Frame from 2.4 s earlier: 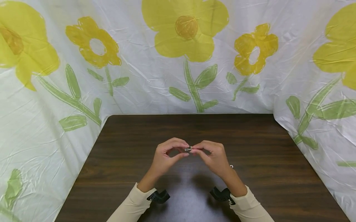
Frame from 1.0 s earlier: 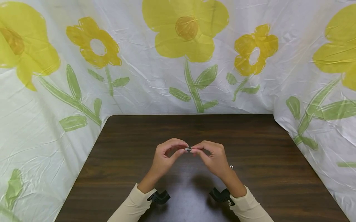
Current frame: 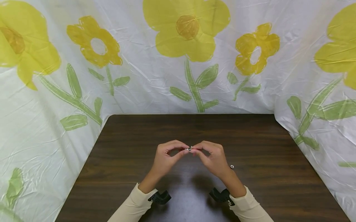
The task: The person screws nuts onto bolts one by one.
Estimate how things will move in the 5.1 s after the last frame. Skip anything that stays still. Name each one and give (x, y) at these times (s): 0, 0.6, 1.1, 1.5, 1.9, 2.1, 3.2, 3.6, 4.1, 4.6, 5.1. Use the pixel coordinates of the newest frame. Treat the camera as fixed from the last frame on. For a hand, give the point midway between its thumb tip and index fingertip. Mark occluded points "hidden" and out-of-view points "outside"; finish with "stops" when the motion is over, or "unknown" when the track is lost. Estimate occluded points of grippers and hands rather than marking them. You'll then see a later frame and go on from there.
silver bolt with nut threaded on: (189, 150) (184, 151) (176, 154) (172, 157) (170, 160) stops
left hand: (186, 151) (181, 152) (173, 155) (169, 157) (168, 161) (168, 161) (168, 163) (169, 159) (186, 163) (200, 166) (210, 169)
right hand: (190, 152) (184, 153) (176, 156) (172, 158) (171, 161) (170, 161) (170, 164) (178, 164) (193, 160) (210, 160) (223, 161)

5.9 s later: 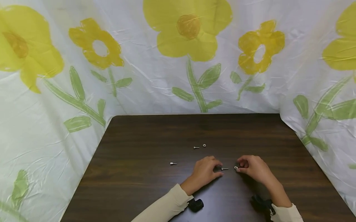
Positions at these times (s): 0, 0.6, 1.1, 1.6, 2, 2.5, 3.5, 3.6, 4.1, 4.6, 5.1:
silver bolt: (225, 169) (225, 169) (225, 168) (224, 169) (223, 167) (221, 166) (214, 163) (213, 162) (210, 154) (208, 150) (205, 148)
silver hex nut: (236, 168) (236, 168) (235, 167) (236, 166) (236, 165) (234, 163) (226, 162) (225, 162) (220, 154) (213, 150) (209, 147)
left hand: (221, 170) (222, 170) (221, 170) (220, 169) (219, 167) (219, 167) (211, 163) (211, 163) (206, 154) (204, 151) (199, 148)
right hand: (235, 167) (234, 169) (233, 169) (233, 168) (233, 166) (231, 164) (224, 163) (223, 163) (217, 156) (210, 152) (205, 149)

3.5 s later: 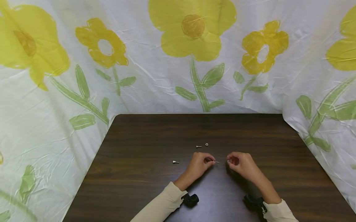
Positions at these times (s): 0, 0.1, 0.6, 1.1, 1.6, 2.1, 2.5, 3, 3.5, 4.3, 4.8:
silver bolt: (216, 162) (215, 161) (213, 152) (211, 149) (207, 146) (206, 143) stops
silver hex nut: (228, 162) (227, 161) (222, 153) (216, 149) (212, 146) (210, 143) stops
left hand: (213, 162) (213, 161) (209, 153) (206, 150) (202, 147) (200, 143) stops
right hand: (226, 162) (225, 162) (219, 155) (213, 150) (208, 148) (207, 145) (207, 142) (206, 141) (205, 141) (204, 141) (207, 142)

